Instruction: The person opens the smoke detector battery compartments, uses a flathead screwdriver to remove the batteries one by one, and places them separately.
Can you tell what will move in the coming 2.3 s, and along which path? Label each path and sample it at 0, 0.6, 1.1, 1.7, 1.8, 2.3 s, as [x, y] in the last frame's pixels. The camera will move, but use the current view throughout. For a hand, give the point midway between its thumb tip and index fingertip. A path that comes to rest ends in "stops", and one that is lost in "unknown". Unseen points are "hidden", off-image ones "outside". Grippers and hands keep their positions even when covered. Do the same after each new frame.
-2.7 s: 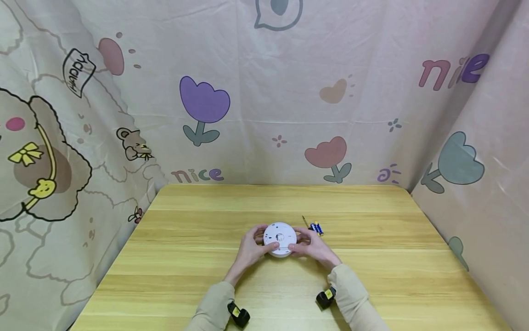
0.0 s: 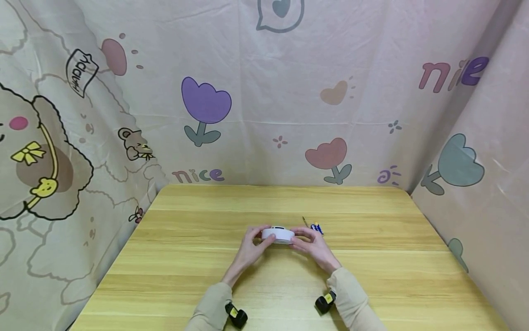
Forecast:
left hand: [269, 235] [266, 237] [266, 242] [266, 246] [266, 247] unknown

